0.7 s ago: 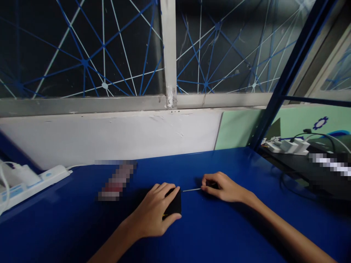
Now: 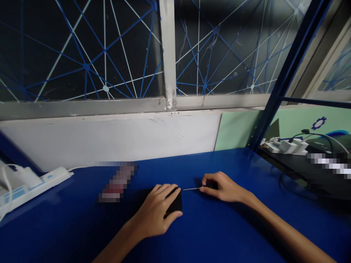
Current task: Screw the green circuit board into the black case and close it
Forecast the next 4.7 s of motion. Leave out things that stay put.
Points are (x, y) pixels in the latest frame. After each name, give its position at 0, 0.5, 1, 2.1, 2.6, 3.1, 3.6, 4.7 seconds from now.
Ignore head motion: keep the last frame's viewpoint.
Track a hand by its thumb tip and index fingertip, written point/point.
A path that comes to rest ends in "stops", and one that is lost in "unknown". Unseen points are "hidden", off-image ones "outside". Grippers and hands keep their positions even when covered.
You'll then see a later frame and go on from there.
left hand: (179, 212)/(183, 191) (180, 213)/(184, 191) (181, 213)/(185, 191) (181, 214)/(184, 191) (181, 214)/(184, 191) (181, 214)/(184, 190) (181, 214)/(184, 191) (186, 223)/(190, 195)

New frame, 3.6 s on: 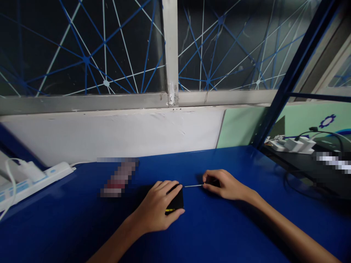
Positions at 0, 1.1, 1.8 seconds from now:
black and yellow screwdriver: (205, 185) (205, 184) (211, 175)
left hand: (182, 211)/(186, 188) (187, 220)/(191, 192) (190, 218)/(194, 185)
right hand: (205, 186)/(205, 184) (205, 190)/(209, 185) (209, 180)/(214, 179)

